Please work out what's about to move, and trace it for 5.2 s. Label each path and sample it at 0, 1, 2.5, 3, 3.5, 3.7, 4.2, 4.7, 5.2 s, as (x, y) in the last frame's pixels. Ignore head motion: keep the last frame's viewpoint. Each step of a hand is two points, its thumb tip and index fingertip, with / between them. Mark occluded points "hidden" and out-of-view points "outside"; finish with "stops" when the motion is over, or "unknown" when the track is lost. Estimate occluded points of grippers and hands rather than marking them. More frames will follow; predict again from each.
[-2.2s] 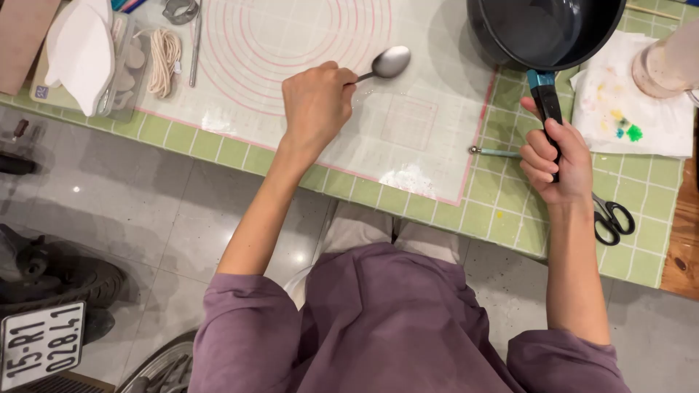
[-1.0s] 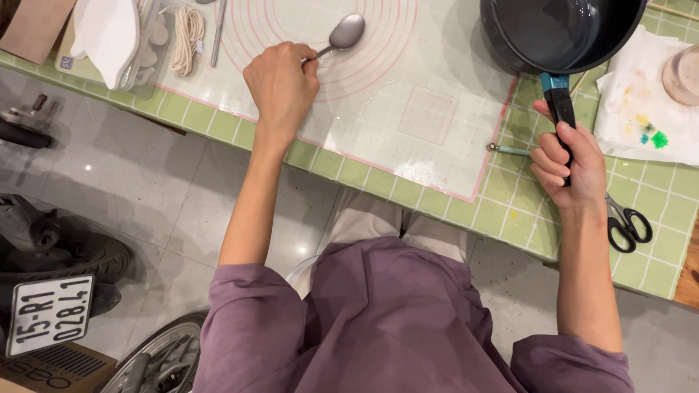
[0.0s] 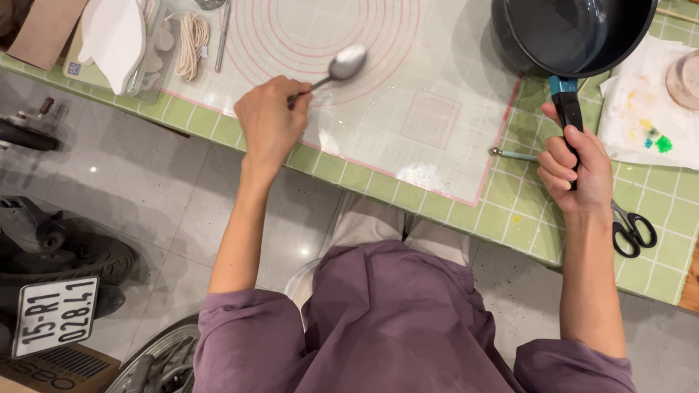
metal spoon: (331, 76) (321, 88) (331, 119) (348, 90) (337, 105) (339, 113) (366, 95) (378, 91) (387, 76)
left hand: (306, 95)/(306, 87) (291, 108)/(294, 98) (300, 130)/(300, 121) (318, 102)/(319, 95) (304, 113)/(306, 105) (304, 118)/(308, 110) (333, 99)/(336, 92) (344, 95)/(349, 89) (354, 79)/(360, 73)

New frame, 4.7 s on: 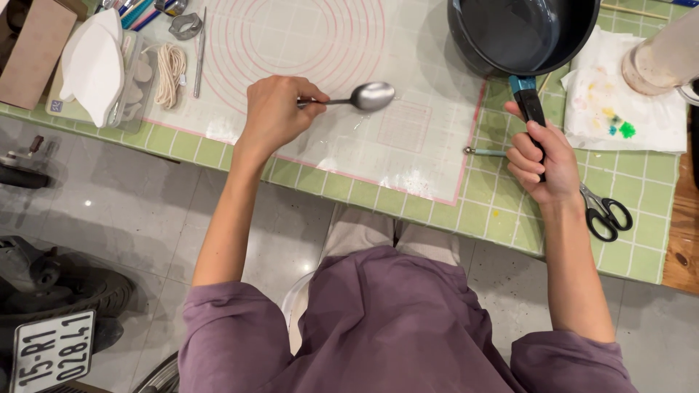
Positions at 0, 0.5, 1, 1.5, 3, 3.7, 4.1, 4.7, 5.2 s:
metal spoon: (349, 100) (358, 86) (338, 87) (353, 104) (356, 57) (300, 48) (274, 54) (276, 87) (279, 96)
left hand: (317, 107)/(321, 100) (326, 91)/(331, 84) (309, 95)/(310, 88) (322, 107)/(324, 100) (324, 63)/(332, 60) (278, 62)/(278, 55) (251, 72)/(250, 64) (248, 104)/(246, 96) (250, 112)/(248, 102)

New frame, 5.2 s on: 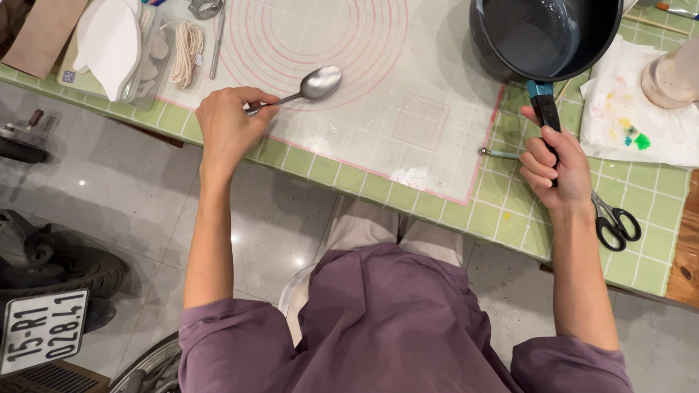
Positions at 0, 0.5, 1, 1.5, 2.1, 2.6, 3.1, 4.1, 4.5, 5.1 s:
metal spoon: (300, 94) (303, 103) (397, 90) (370, 115) (500, 28) (496, 22) (510, 12) hidden hidden hidden
black saucepan: (546, 29) (551, 29) (549, 25) (557, 25) (566, 14) (570, 18) (575, 9) outside outside outside
left hand: (272, 107)/(270, 97) (274, 120)/(272, 111) (368, 100)/(373, 96) (342, 126)/(343, 120) (448, 43)/(449, 45) (453, 19)/(459, 22) (453, 0)/(463, 2) outside unknown
right hand: (550, 129)/(527, 110) (553, 128)/(530, 109) (553, 129)/(529, 109) (557, 128)/(534, 108) (551, 133)/(533, 111) (551, 135)/(533, 115) (559, 131)/(540, 110) outside outside outside

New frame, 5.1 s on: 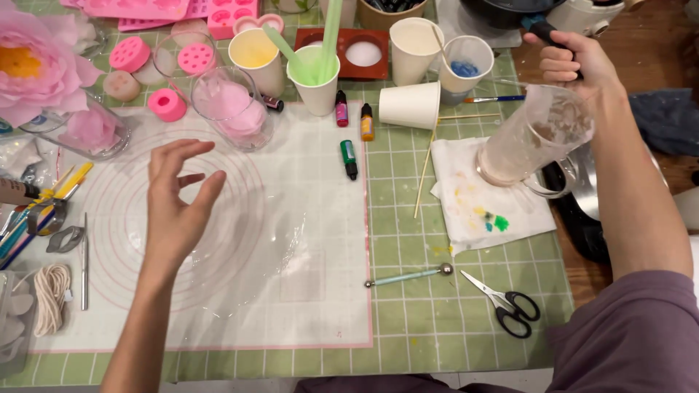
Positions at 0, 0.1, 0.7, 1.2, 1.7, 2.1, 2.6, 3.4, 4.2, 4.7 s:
black saucepan: (511, 9) (512, 14) (473, 29) hidden hidden hidden hidden hidden hidden hidden
pink cardboard mold set box: outside outside outside outside outside outside (94, 265) (383, 184) (398, 207) (398, 204)
teal ball-tipped modeling tool: (408, 276) (408, 276) (408, 276) (408, 276) (408, 276) (408, 276) (408, 276) (416, 236) hidden hidden
left hand: (223, 175)/(212, 145) (235, 174)/(226, 145) (240, 183)/(233, 159) (251, 203)/(247, 182) (13, 273)/(0, 247) outside unknown
right hand: (555, 33)/(533, 41) (550, 40)/(530, 46) (493, 55)/(475, 61) (357, 146)/(352, 136) (317, 193)/(313, 190) (318, 195)/(313, 198) (309, 202)/(303, 200) (425, 241)/(423, 228) (467, 221)/(467, 211) (441, 216)/(442, 181)

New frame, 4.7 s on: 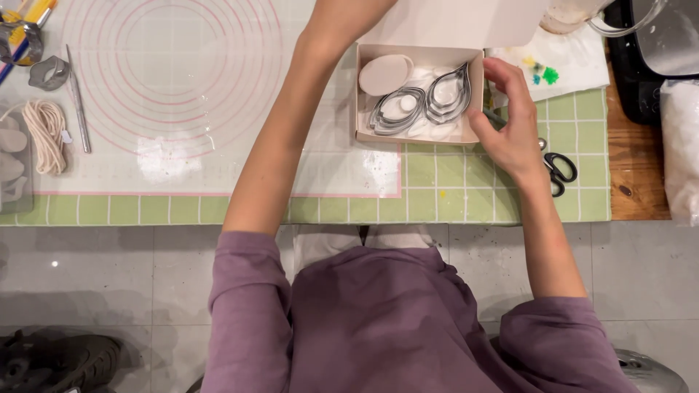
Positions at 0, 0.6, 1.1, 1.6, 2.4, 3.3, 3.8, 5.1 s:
small white petal mold: (443, 93) (443, 93) (443, 93) (443, 93) (450, 71) (461, 93) (468, 90) (474, 60)
right hand: (473, 110)/(488, 60) (484, 64)/(489, 43) (478, 54)/(485, 23) (453, 76)/(468, 21) (460, 65)/(459, 45) (473, 72)/(461, 70) (476, 72)/(468, 73) (480, 49)/(474, 35)

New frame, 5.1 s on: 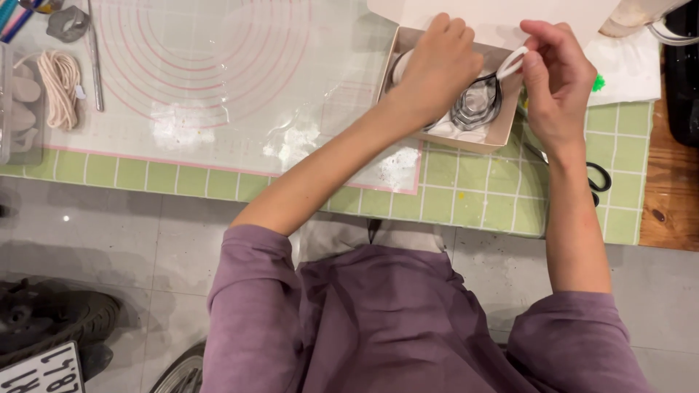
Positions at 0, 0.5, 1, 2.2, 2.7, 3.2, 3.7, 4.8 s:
small white petal mold: (512, 62) (510, 62) (506, 62) (510, 54) (516, 50) (523, 49) (522, 49) (515, 52)
large oval white silicone mold: (404, 68) (404, 68) hidden (445, 51) (436, 43) (424, 33) stops
metal petal cutter: (476, 102) (476, 102) (476, 102) (476, 102) (476, 102) (471, 101) (474, 74) hidden
left hand: (459, 68)/(456, 70) (351, 153)/(347, 143) (416, 89)/(420, 67) (425, 78)/(444, 40) (422, 81)/(437, 60) (467, 83)/(485, 66) (469, 62)/(468, 62) (407, 114)/(397, 113)
right hand: (524, 54)/(519, 38) (525, 53)/(516, 53) (524, 58)/(516, 53) (526, 48)/(517, 47) (534, 45)/(523, 46) (545, 44)/(533, 45) (543, 43)/(531, 45) (535, 46)/(525, 51)

